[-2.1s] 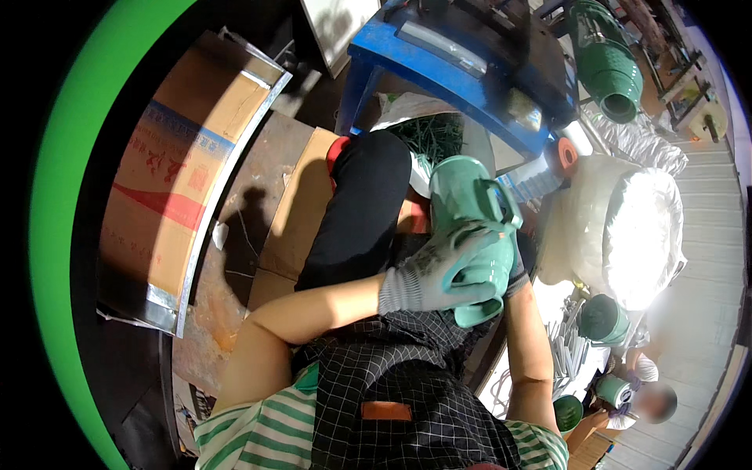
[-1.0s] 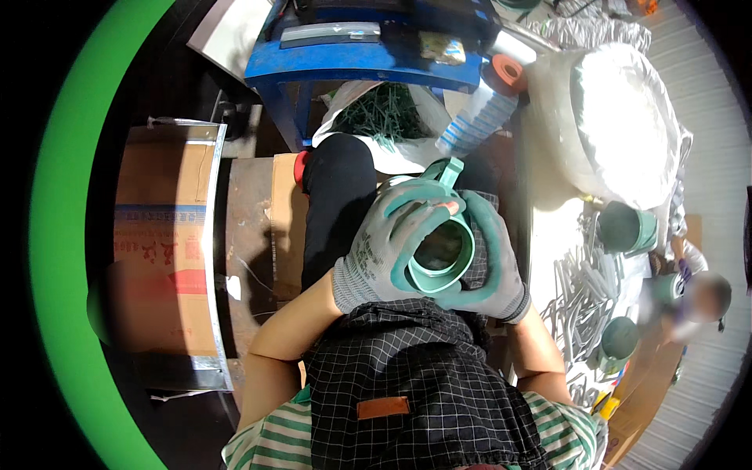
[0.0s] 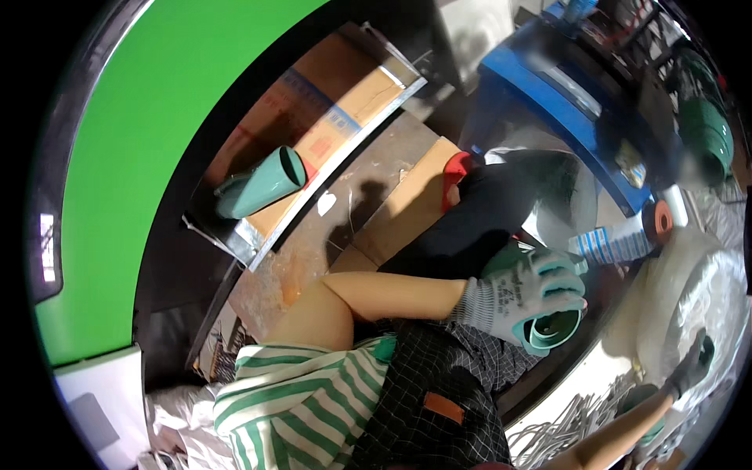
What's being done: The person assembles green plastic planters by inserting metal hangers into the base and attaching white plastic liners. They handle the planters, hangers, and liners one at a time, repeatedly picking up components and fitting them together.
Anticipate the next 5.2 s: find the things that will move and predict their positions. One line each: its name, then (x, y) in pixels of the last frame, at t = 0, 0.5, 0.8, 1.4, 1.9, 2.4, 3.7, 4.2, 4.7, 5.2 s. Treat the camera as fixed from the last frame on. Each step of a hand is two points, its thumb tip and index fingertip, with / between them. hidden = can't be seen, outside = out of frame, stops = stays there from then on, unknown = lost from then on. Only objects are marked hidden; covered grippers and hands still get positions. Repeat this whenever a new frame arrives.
green plastic jug body: (538, 298) (529, 259) (542, 235) (550, 253) (556, 274) (546, 307) (538, 304) (567, 284) (547, 264) (540, 279)
small blue and white sticker: hidden hidden hidden hidden hidden hidden hidden (598, 188) (562, 201) (587, 217)
left hand: (536, 339)/(587, 297) (528, 277)/(545, 254) (531, 275)/(553, 255) (548, 247)/(562, 232) (552, 282)/(570, 269) (558, 307)/(579, 294) (602, 232)/(606, 229) (593, 180)/(592, 172) (547, 193)/(552, 192) (517, 167)/(513, 154)
right hand: (702, 331)/(703, 331) (537, 276)/(546, 261) (508, 272)/(531, 252) (503, 250)/(519, 238) (532, 307)/(554, 298) (518, 389)/(551, 366) (506, 374)/(556, 351) (529, 381)/(568, 355) (490, 362)/(543, 345) (500, 358)/(541, 334)

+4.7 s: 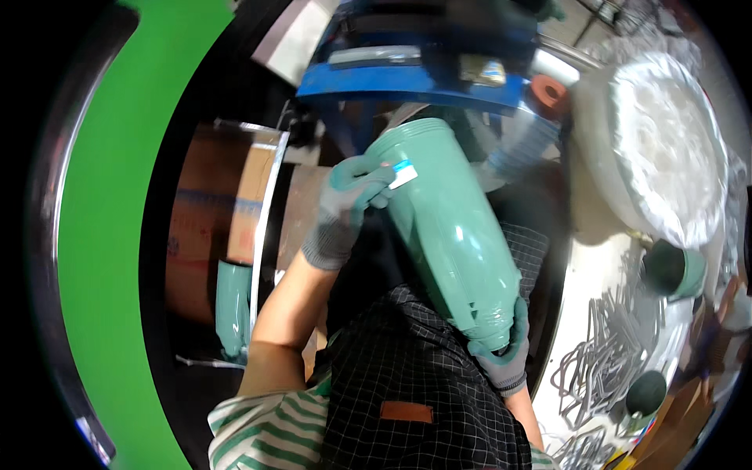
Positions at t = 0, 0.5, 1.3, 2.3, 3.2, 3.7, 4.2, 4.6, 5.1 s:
green plastic jug body: (452, 229) (461, 254) (619, 211) outside outside stops
green plastic jug body: outside outside outside (429, 269) (479, 289) (481, 288) (522, 307) (483, 288) (495, 302)
gray U-shaped hanger handle: hidden hidden hidden hidden hidden hidden (584, 315) (377, 124) (520, 134)
small blue and white sticker: (403, 174) (436, 166) hidden hidden hidden hidden hidden hidden hidden
left hand: (379, 182)/(389, 174) (360, 174)/(356, 163) (513, 71)/(509, 42) (404, 301)/(406, 289) (423, 308)/(422, 291) (430, 313)/(440, 288) (484, 261)/(523, 242) (391, 192)/(391, 195) (468, 175)/(488, 178)
right hand: (465, 349)/(514, 296) (474, 339)/(505, 289) (596, 358)/(609, 312) outside (609, 396)/(618, 396) (667, 415)/(662, 423) (667, 253)/(632, 239) (422, 305)/(431, 259) (514, 356)/(573, 287)

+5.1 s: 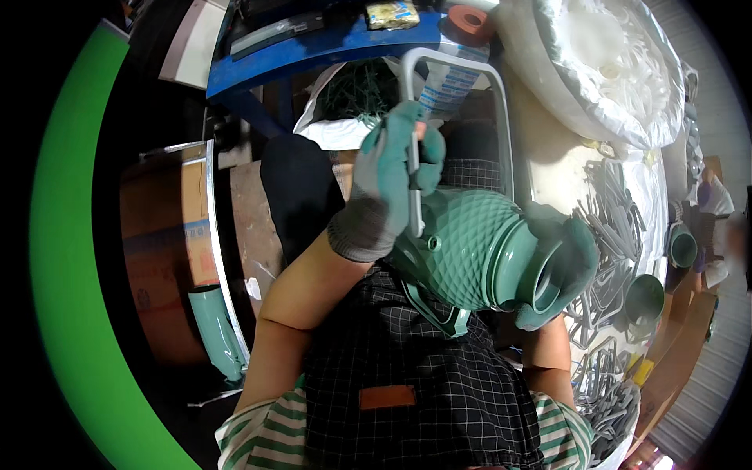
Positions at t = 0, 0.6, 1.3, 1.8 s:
green plastic jug body: (470, 249) (449, 257) (400, 289) (426, 279)
gray U-shaped hanger handle: (456, 61) (461, 83) (393, 125) (414, 106)
left hand: (406, 117)/(429, 116) (403, 181)/(420, 175) (253, 271)/(266, 228) (357, 356)/(346, 302)
right hand: (505, 301)/(550, 214) (479, 287)/(491, 236) (456, 184)/(437, 212) (455, 230)/(466, 180)

